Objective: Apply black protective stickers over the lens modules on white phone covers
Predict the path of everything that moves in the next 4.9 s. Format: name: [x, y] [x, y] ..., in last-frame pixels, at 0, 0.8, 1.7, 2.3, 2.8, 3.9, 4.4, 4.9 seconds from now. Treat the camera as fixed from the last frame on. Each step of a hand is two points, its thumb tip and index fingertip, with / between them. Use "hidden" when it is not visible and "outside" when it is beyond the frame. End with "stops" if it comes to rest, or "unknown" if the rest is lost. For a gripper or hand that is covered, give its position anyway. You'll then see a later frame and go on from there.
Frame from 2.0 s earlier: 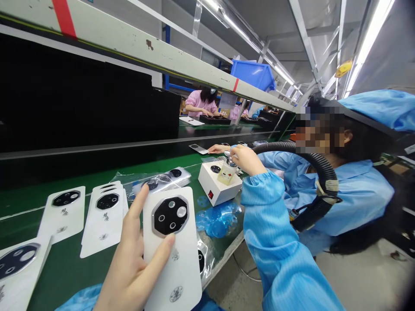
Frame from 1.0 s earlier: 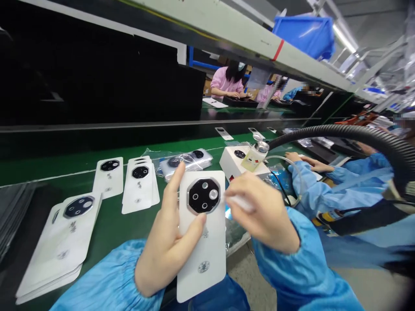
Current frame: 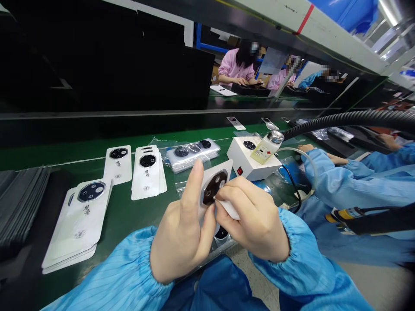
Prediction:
white phone cover: [211, 206] [213, 209] [223, 250] [222, 242] [221, 232] [229, 251] [230, 256] [181, 179]
small white cleaning wipe: [229, 208] [229, 212] [275, 247] [266, 237] [247, 231] hidden hidden [252, 196]
left hand: [209, 208]/[196, 163] [212, 208]/[199, 162] [216, 223]/[195, 161] [219, 224]/[197, 160] [219, 230]/[204, 170] [226, 236]/[208, 166] [226, 239]/[204, 168] [180, 169]/[144, 128]
right hand: [220, 198]/[216, 203] [221, 200]/[217, 208] [249, 226]/[253, 232] [245, 222]/[244, 227] [232, 214]/[227, 220] unknown

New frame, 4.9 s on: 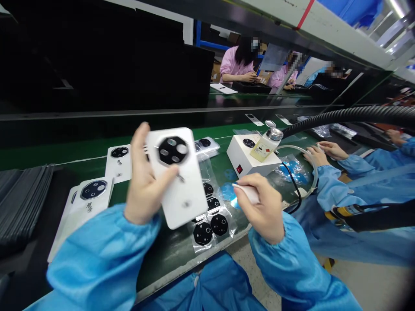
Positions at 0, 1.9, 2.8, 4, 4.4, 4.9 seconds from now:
white phone cover: [178, 176] [174, 230] [171, 230] [176, 231] [175, 231] [178, 228]
small white cleaning wipe: [248, 193] [190, 176] stops
left hand: [177, 167]/[142, 126] [184, 223]/[154, 177] [181, 219]/[150, 177] [180, 219]/[159, 177] [173, 214]/[165, 177] [174, 212]/[168, 178]

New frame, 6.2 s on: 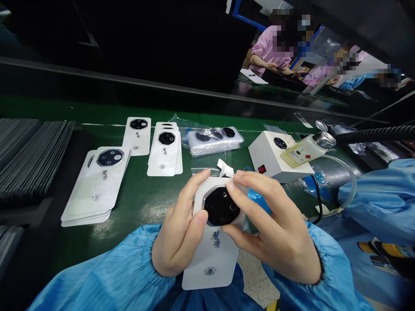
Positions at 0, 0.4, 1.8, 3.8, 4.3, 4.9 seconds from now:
white phone cover: [215, 235] [213, 236] [211, 238] hidden [208, 210] [212, 207]
black octagonal lens sticker: [222, 206] [221, 206] [218, 203] hidden [208, 187] [211, 184]
left hand: [203, 207]/[206, 171] [203, 207]/[204, 166] [208, 212]/[202, 162] unknown

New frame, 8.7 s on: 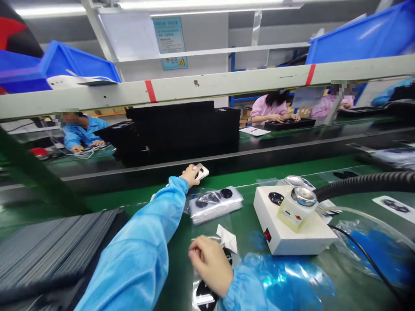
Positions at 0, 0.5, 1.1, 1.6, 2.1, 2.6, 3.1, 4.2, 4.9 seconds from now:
white phone cover: [196, 174] [211, 169] [207, 181] stops
stack of white phone covers: [196, 175] [211, 170] [209, 180] stops
white phone cover with blue-filmed lens: [118, 259] [118, 259] [118, 259] [121, 256] [189, 260] outside outside outside outside
left hand: [200, 172]/[199, 167] [216, 169]/[215, 165] [144, 228]/[142, 219] [132, 246]/[128, 238] [205, 272]/[184, 219] [224, 274]/[215, 250] [225, 298]/[223, 274] outside outside
right hand: [187, 250]/[189, 248] [195, 238]/[196, 237] [185, 271]/[186, 271] [187, 268]/[187, 271] [200, 235]/[203, 219] [239, 268]/[235, 249] [240, 302]/[229, 286] [243, 309]/outside outside/[229, 307]

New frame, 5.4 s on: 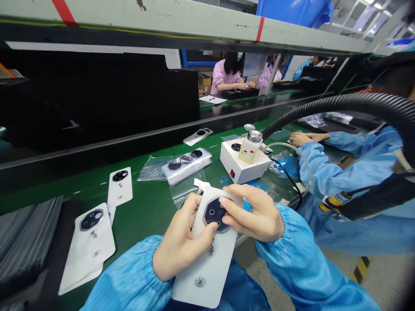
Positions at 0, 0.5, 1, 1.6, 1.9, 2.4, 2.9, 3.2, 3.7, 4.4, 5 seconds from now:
white phone cover with blue-filmed lens: [209, 245] [215, 248] [206, 232] [206, 233] [204, 246] [200, 252] [198, 263] [198, 265] [206, 253] [221, 248] [209, 253]
left hand: [216, 220]/[210, 215] [224, 228]/[210, 214] [212, 220]/[209, 208] [212, 221]/[210, 188] [213, 226]/[214, 185] [206, 215]/[207, 191] [196, 209]/[202, 203] [195, 213]/[206, 209] [203, 227]/[210, 203] [218, 238]/[223, 198] [211, 228]/[224, 204]
right hand: [226, 218]/[223, 204] [232, 213]/[225, 205] [222, 200]/[222, 205] [224, 203]/[224, 211] [223, 203]/[222, 211] [230, 209]/[222, 210] [224, 224]/[214, 220] [216, 240]/[207, 221] [224, 213]/[222, 212] [230, 206]/[227, 210] [233, 211]/[229, 215]

